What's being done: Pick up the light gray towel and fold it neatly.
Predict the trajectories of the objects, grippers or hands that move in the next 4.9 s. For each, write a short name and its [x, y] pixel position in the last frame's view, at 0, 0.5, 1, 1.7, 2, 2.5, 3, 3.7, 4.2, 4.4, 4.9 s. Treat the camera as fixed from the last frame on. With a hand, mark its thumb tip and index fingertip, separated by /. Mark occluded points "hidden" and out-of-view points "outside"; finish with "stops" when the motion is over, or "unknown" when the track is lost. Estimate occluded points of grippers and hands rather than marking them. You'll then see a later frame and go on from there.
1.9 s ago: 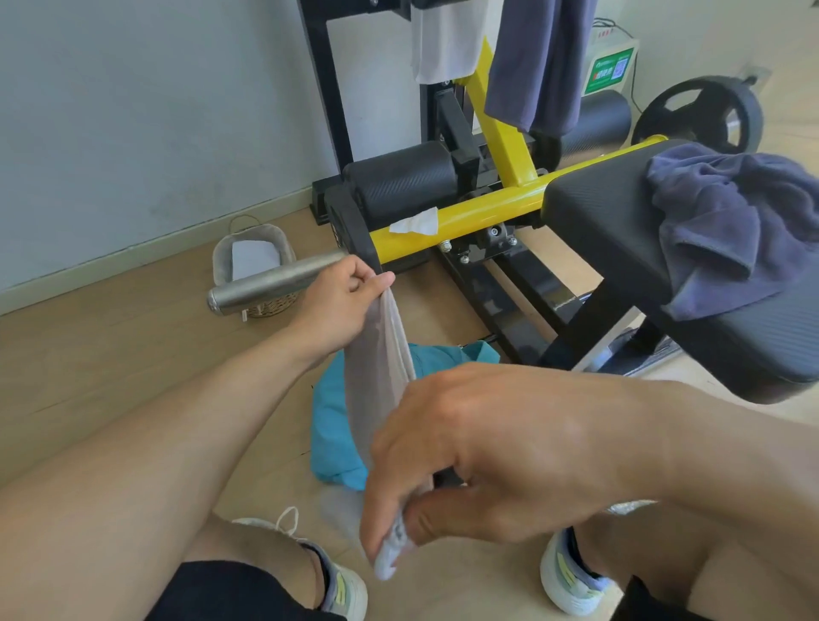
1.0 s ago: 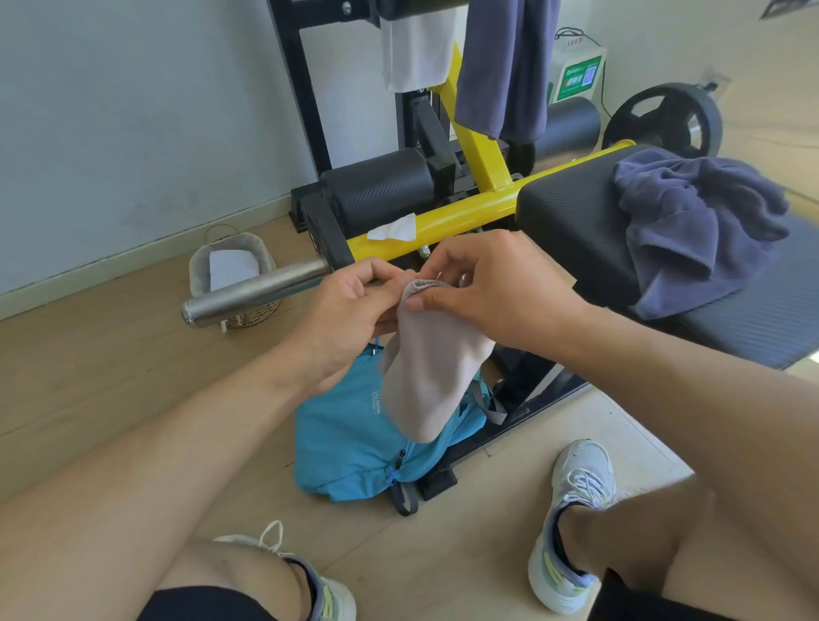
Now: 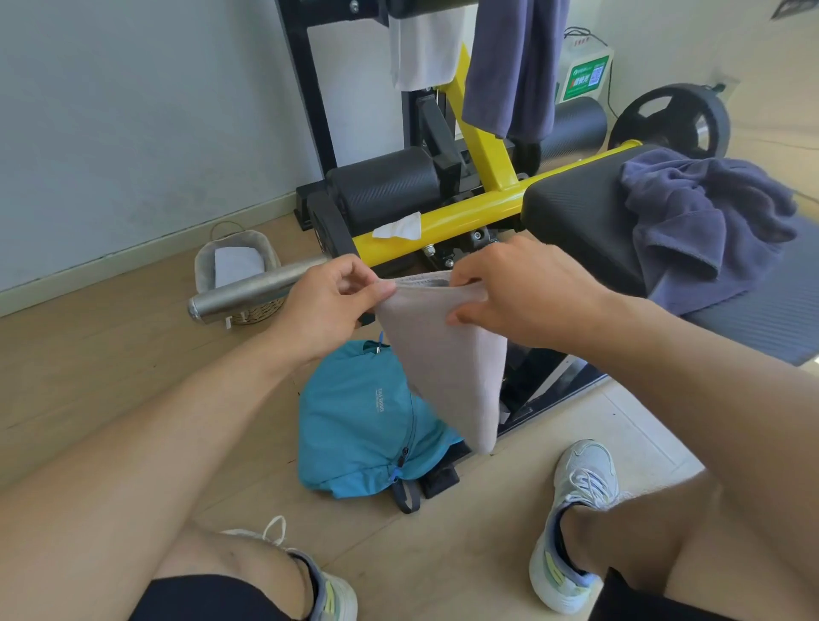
light gray towel with logo: [450, 359] [414, 347] [359, 379] [391, 360] [400, 362] [429, 348] [435, 382] [431, 385] [436, 371] [436, 382] [449, 378]
left hand: [393, 280]/[382, 293] [385, 261]/[378, 284] [384, 336]/[374, 295] [333, 296]/[333, 285] [297, 317]/[297, 305] [394, 368]/[389, 306] [430, 293]/[448, 297] [404, 290]/[424, 309] [416, 297]/[437, 296] [418, 301]/[444, 298] [420, 283]/[445, 306]
right hand: [444, 311]/[445, 288] [432, 314]/[436, 293] [435, 402]/[426, 330] [417, 364]/[423, 352] [458, 366]/[451, 349] [443, 310]/[434, 303] [433, 295]/[451, 267] [427, 312]/[424, 299] [410, 295]/[421, 289] [418, 288]/[420, 266] [418, 299]/[426, 291]

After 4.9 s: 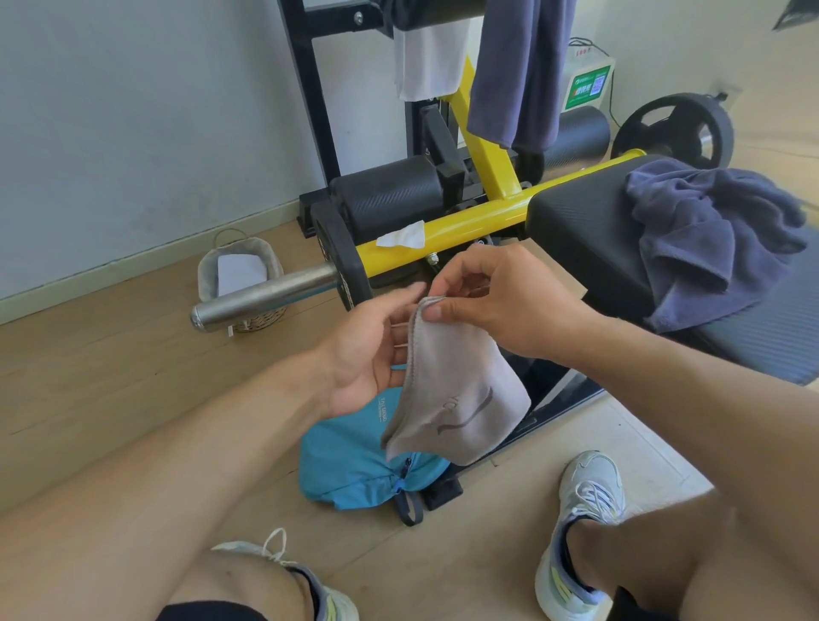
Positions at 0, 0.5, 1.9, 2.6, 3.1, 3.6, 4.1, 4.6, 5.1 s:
light gray towel with logo: [454, 391] [392, 377] [450, 386] [452, 395] [420, 376] [465, 386] [467, 390] [438, 387] [436, 369]
left hand: [425, 294]/[450, 317] [363, 281]/[369, 302] [339, 349]/[378, 359] [403, 356]/[390, 332] [411, 300]/[405, 301] [429, 311]/[457, 318] [455, 334]/[466, 316] [403, 321]/[416, 320] [366, 313]/[380, 302]
right hand: [423, 311]/[432, 302] [445, 424]/[443, 412] [509, 353]/[513, 347] [521, 341]/[526, 333] [451, 391]/[449, 383] [438, 322]/[441, 314] [439, 321]/[446, 312] [465, 353]/[470, 336] [450, 319]/[456, 307]

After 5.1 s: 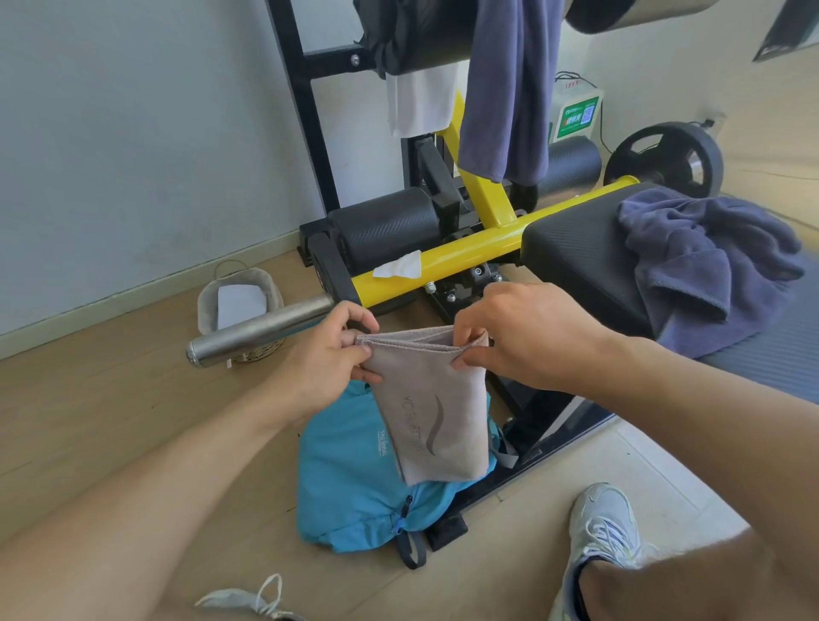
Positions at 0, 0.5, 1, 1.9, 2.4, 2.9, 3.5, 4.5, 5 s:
light gray towel with logo: [433, 406] [435, 396] [418, 413] [456, 401] [433, 389] [438, 351] [391, 413] [411, 439] [414, 424]
left hand: [361, 348]/[375, 337] [410, 355]/[398, 336] [433, 364]/[427, 352] [438, 442]/[444, 395] [419, 428]/[418, 391] [342, 355]/[343, 345] [398, 366]/[395, 359] [403, 358]/[419, 367] [395, 346]/[404, 365]
right hand: [445, 355]/[452, 342] [462, 352]/[460, 312] [424, 392]/[420, 331] [471, 347]/[458, 346] [471, 300]/[481, 310] [523, 279]/[529, 292] [423, 363]/[427, 345] [402, 374]/[406, 353] [415, 357]/[422, 350]

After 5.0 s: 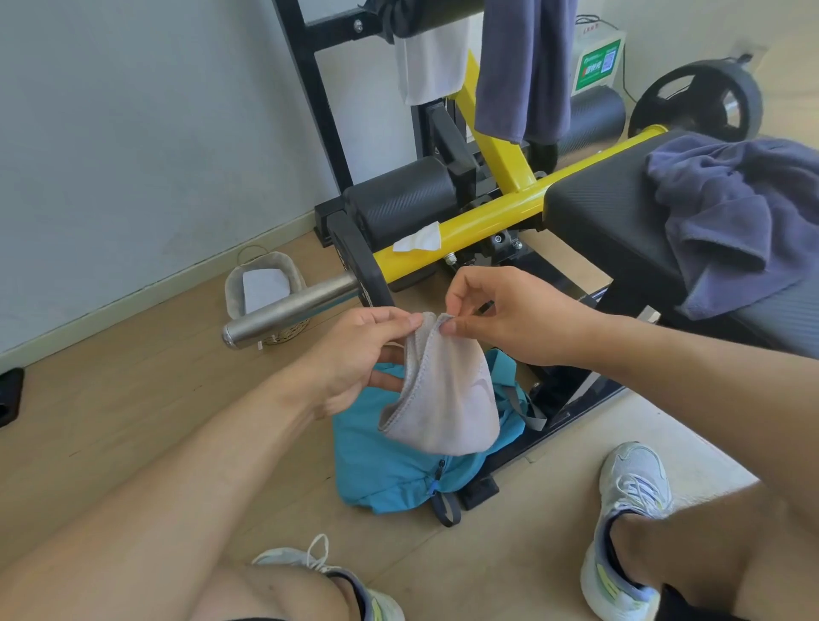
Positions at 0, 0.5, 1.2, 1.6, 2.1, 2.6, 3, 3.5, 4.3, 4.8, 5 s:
light gray towel with logo: [445, 391] [431, 393] [434, 392] [416, 388] [429, 389] [387, 386] [387, 386] [397, 377] [414, 371] [376, 382] [393, 367]
left hand: [423, 317]/[432, 335] [425, 323]/[444, 328] [454, 341]/[443, 318] [437, 336]/[434, 326] [390, 324]/[379, 320] [400, 301]/[372, 314] [383, 298]/[353, 302] [389, 290]/[362, 298] [375, 284]/[348, 296] [325, 269]/[305, 274] [321, 297]/[298, 302]
right hand: [443, 326]/[449, 319] [438, 317]/[441, 312] [432, 313]/[442, 311] [439, 374]/[436, 347] [441, 367]/[457, 337] [418, 368]/[435, 354] [419, 365]/[434, 355] [417, 354]/[428, 349] [416, 349]/[421, 351] [433, 402]/[435, 399] [467, 382]/[476, 381]

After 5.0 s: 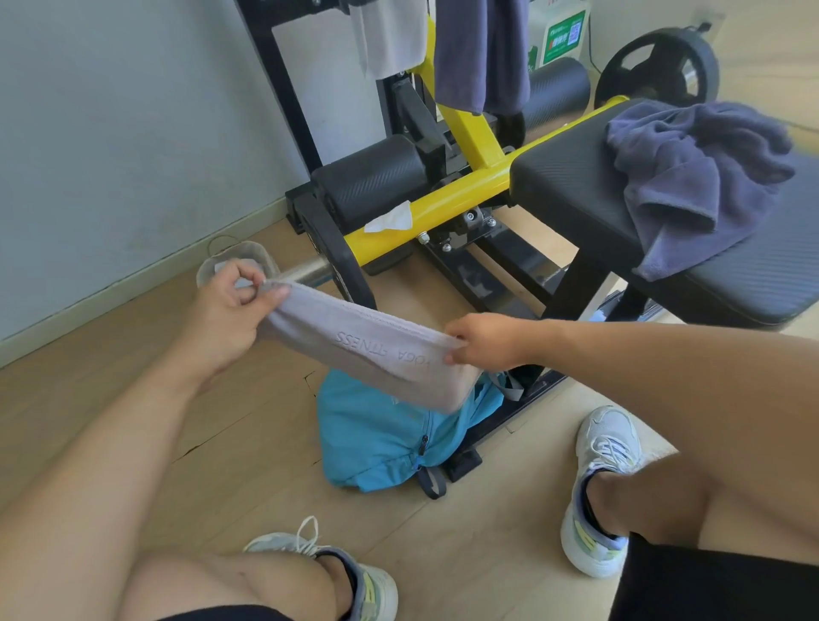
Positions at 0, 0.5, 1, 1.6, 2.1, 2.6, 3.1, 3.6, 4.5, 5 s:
light gray towel with logo: [369, 346] [378, 337] [397, 340] [411, 359] [417, 350] [422, 370] [404, 318] [405, 315] [419, 312] [440, 373]
left hand: [290, 279]/[267, 285] [277, 311]/[280, 311] [329, 321]/[338, 320] [382, 309]/[380, 295] [392, 335]/[389, 305] [412, 352]/[408, 357] [374, 297]/[387, 295] [362, 328]/[380, 299] [412, 352]/[384, 308] [437, 362]/[411, 352]
right hand: [443, 357]/[452, 355] [459, 300]/[468, 317] [459, 280]/[462, 292] [392, 314]/[402, 317] [404, 325]/[394, 312] [427, 351]/[412, 327] [430, 282]/[415, 296] [441, 317]/[420, 300] [473, 299]/[448, 300] [443, 403]/[426, 368]

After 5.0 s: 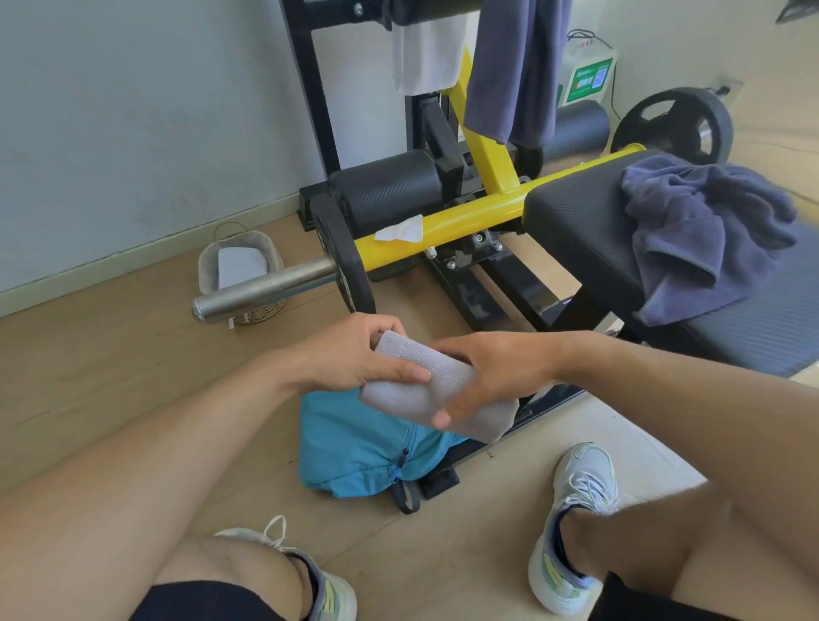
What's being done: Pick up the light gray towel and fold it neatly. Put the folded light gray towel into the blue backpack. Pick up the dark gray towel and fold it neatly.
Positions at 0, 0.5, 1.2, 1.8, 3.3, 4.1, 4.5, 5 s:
light gray towel with logo: [433, 388] [423, 378] [446, 397] [341, 441] [400, 396] hidden hidden hidden
blue backpack: [369, 442] [369, 442] [378, 413] [402, 396] [377, 399] [393, 429] stops
dark purplish-gray towel: [704, 230] [704, 230] [704, 230] [704, 230] [704, 230] [704, 230] [670, 208] [465, 326]
left hand: [432, 377]/[407, 364] [414, 354]/[410, 343] [410, 367]/[419, 366] [348, 395]/[334, 347] [371, 394]/[371, 367] [457, 331]/[463, 303] [498, 309]/[502, 260] [461, 296]/[447, 283]
right hand: [433, 419]/[419, 381] [430, 374]/[428, 389] [439, 397]/[450, 401] [374, 459]/[356, 421] [400, 414]/[402, 416] [508, 216]/[494, 186] [646, 231]/[663, 195] [478, 259]/[482, 243]

